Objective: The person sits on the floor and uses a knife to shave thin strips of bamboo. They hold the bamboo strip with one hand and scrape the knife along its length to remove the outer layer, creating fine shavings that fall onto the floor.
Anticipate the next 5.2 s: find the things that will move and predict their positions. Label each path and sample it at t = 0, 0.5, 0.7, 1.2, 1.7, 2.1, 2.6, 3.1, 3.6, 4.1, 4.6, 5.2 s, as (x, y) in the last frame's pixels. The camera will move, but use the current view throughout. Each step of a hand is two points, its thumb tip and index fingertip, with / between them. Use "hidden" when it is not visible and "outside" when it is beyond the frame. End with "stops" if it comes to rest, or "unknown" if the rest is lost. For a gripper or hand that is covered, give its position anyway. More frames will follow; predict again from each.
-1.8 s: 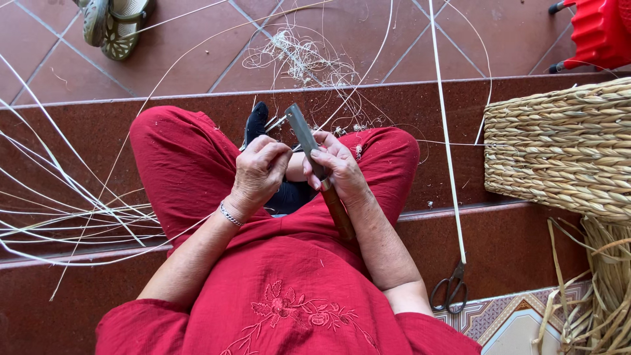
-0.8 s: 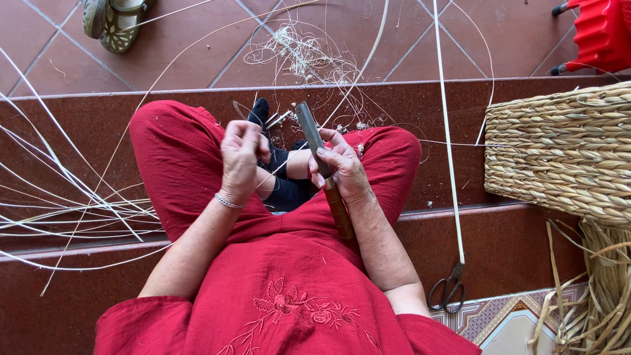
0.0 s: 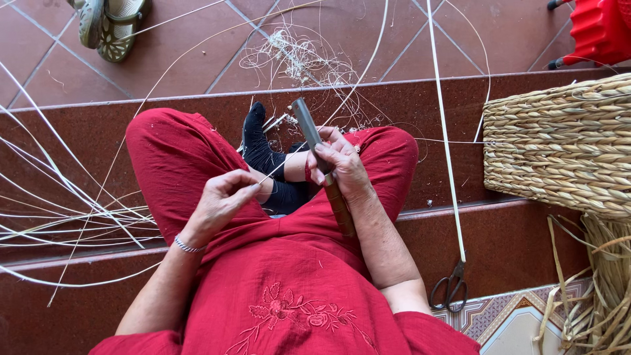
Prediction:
knife with wooden handle: (322, 165) (307, 175) (304, 183) (337, 162) (318, 178) (310, 183) (330, 169) (325, 172) (353, 161) (323, 182) (342, 165) (321, 184)
thin bamboo strip: (276, 170) (275, 168) (278, 167) (273, 169) (277, 169) (273, 170) (271, 171) (272, 170) (270, 175) (299, 161) (282, 173) (296, 166)
left hand: (255, 187)/(258, 186) (268, 188)/(270, 176) (272, 176)/(275, 173) (238, 194)/(244, 188) (258, 181)/(257, 177) (257, 186)/(256, 182) (247, 190)/(245, 188) (247, 189)/(245, 188) (247, 198)/(244, 185) (289, 174)/(293, 165) (254, 197)/(261, 188) (284, 179)/(291, 173)
right hand: (320, 147)/(316, 133) (302, 158)/(301, 145) (300, 165)/(297, 151) (336, 144)/(334, 130) (314, 161)/(309, 139) (304, 168)/(298, 151) (325, 152)/(321, 138) (321, 153)/(317, 142) (350, 139)/(349, 125) (319, 161)/(316, 149) (339, 145)/(337, 132) (317, 164)/(314, 152)

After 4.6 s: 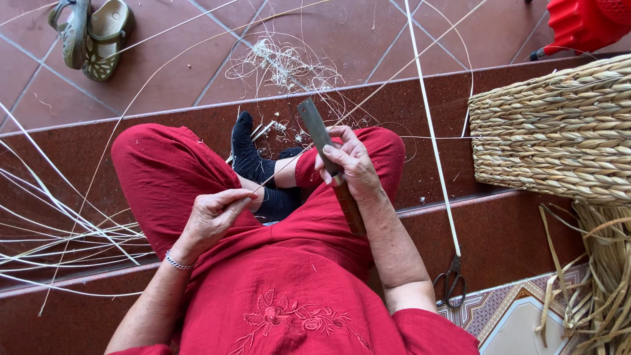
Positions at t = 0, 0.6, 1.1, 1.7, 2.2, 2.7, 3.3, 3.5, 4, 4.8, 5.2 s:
knife with wooden handle: (331, 166) (311, 186) (348, 159) (334, 177) (323, 185) (331, 174) (360, 158) (374, 152) (409, 134) (324, 181) (378, 137)
thin bamboo strip: (272, 177) (286, 170) (277, 175) (276, 176) (276, 181) (276, 182) (279, 181) (280, 179) (286, 175) (286, 159) (266, 182)
left hand: (247, 203)/(253, 193) (276, 184)/(283, 177) (247, 203)/(255, 193) (257, 195)/(266, 192) (250, 203)/(260, 201) (249, 205)/(258, 198) (239, 210)/(249, 201) (236, 211)/(246, 204) (231, 213)/(242, 205) (272, 172)/(280, 173) (227, 203)/(238, 208)
right hand: (327, 147)/(325, 134) (306, 166)/(304, 155) (346, 140)/(344, 127) (329, 158)/(318, 134) (316, 169)/(310, 157) (326, 157)/(323, 149) (359, 138)/(357, 131) (370, 133)/(369, 125) (409, 112)/(408, 107) (323, 160)/(311, 137) (378, 112)/(369, 94)

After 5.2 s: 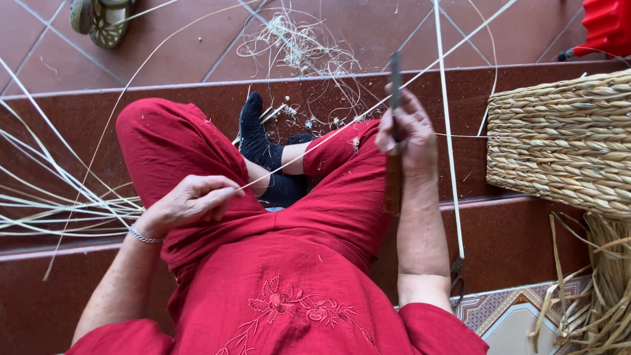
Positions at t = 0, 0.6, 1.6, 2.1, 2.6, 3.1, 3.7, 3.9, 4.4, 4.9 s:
knife with wooden handle: (395, 133) (304, 188) (343, 164) (301, 196) (315, 185) (317, 184) (315, 183) (322, 177) (339, 159) (309, 186)
left hand: (235, 189)/(245, 194) (271, 178)/(278, 174) (250, 185)/(256, 179) (269, 181)/(278, 173) (268, 189)/(275, 184) (264, 189)/(271, 183) (259, 190)/(269, 188) (257, 193)/(267, 189) (247, 196)/(258, 193) (269, 175)/(278, 171)
right hand: (399, 107)/(390, 88) (296, 172)/(286, 159) (337, 143)/(331, 123) (295, 179)/(285, 166) (308, 168)/(301, 161) (311, 165)/(305, 155) (311, 165)/(305, 155) (314, 161)/(310, 152) (339, 138)/(337, 134) (304, 166)/(294, 145)

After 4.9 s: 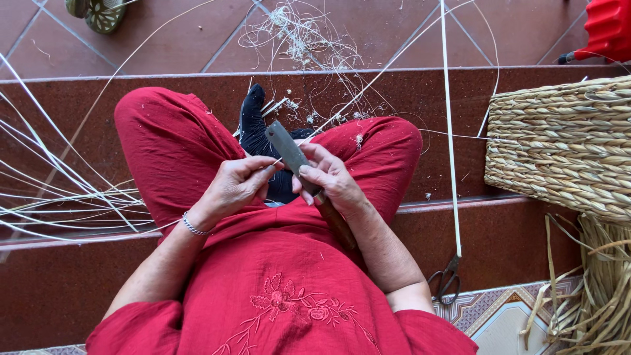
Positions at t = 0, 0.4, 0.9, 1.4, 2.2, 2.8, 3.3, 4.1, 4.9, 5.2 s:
knife with wooden handle: (311, 183) (359, 152) (321, 175) (340, 164) (339, 160) (328, 168) (361, 149) (317, 174) (336, 161) (300, 186)
left hand: (271, 171)/(279, 168) (255, 183)/(265, 182) (258, 188)/(270, 188) (254, 186)/(265, 185) (242, 195)/(254, 194) (234, 197)/(247, 195) (222, 199)/(235, 197) (270, 180)/(279, 175) (247, 197)/(256, 183) (268, 182)/(276, 174)
right hand: (307, 164)/(297, 142) (355, 133)/(347, 113) (315, 157)/(310, 150) (335, 146)/(328, 131) (338, 142)/(334, 136) (323, 150)/(319, 136) (362, 124)/(360, 119) (312, 158)/(307, 149) (331, 142)/(328, 136) (296, 171)/(290, 163)

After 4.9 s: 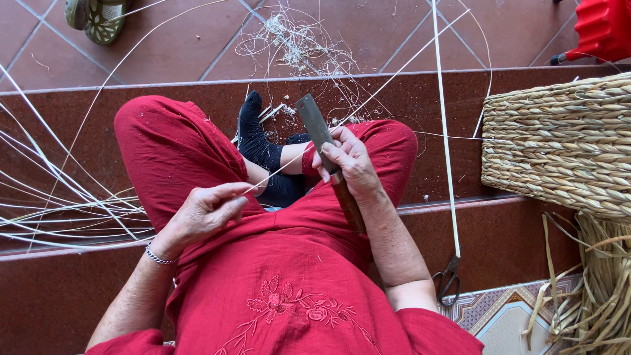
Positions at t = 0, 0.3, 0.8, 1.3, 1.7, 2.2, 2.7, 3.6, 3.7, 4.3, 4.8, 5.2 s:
knife with wooden handle: (331, 163) (297, 189) (314, 173) (303, 182) (307, 178) (332, 158) (298, 188) (311, 173) (303, 184) (325, 163) (341, 154) (309, 184)
left hand: (244, 202)/(253, 187) (264, 186)/(273, 178) (250, 196)/(260, 187) (250, 195)/(258, 185) (252, 193)/(262, 184) (232, 203)/(242, 193) (258, 189)/(266, 181) (241, 202)/(250, 190) (250, 196)/(259, 187) (241, 198)/(251, 191) (228, 204)/(238, 195) (253, 196)/(263, 188)
right hand: (326, 145)/(323, 139) (292, 174)/(286, 166) (309, 156)/(305, 148) (297, 164)/(293, 156) (300, 161)/(296, 152) (328, 139)/(326, 133) (291, 171)/(286, 165) (304, 156)/(302, 149) (295, 165)/(290, 154) (321, 145)/(319, 138) (339, 134)/(339, 129) (302, 164)/(298, 158)

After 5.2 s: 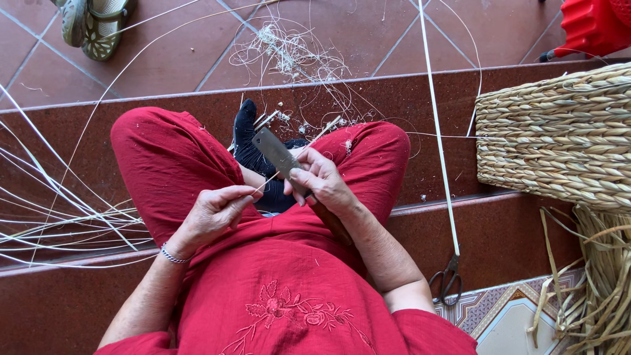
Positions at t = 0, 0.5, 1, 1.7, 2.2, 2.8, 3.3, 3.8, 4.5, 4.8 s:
knife with wooden handle: (304, 187) (370, 141) (313, 175) (308, 175) (360, 132) (303, 182) (323, 160) (303, 178) (301, 186) (345, 148)
thin bamboo strip: (266, 181) (254, 179) (262, 173) (255, 163) (257, 179) (269, 176) (266, 179) (265, 177) (269, 173) (261, 166)
left hand: (249, 202)/(259, 194) (235, 203)/(244, 197) (241, 192)/(251, 191) (247, 178)/(253, 176) (228, 205)/(238, 204) (257, 191)/(267, 192) (243, 202)/(255, 205) (245, 198)/(258, 201) (257, 183)/(267, 185) (231, 195)/(242, 196)
right hand: (296, 168)/(292, 162) (370, 116)/(364, 107) (309, 155)/(300, 137) (302, 157)/(290, 136) (357, 110)/(345, 91) (294, 168)/(288, 159) (316, 145)/(313, 138) (294, 165)/(290, 155) (294, 166)/(286, 154) (340, 126)/(332, 112)

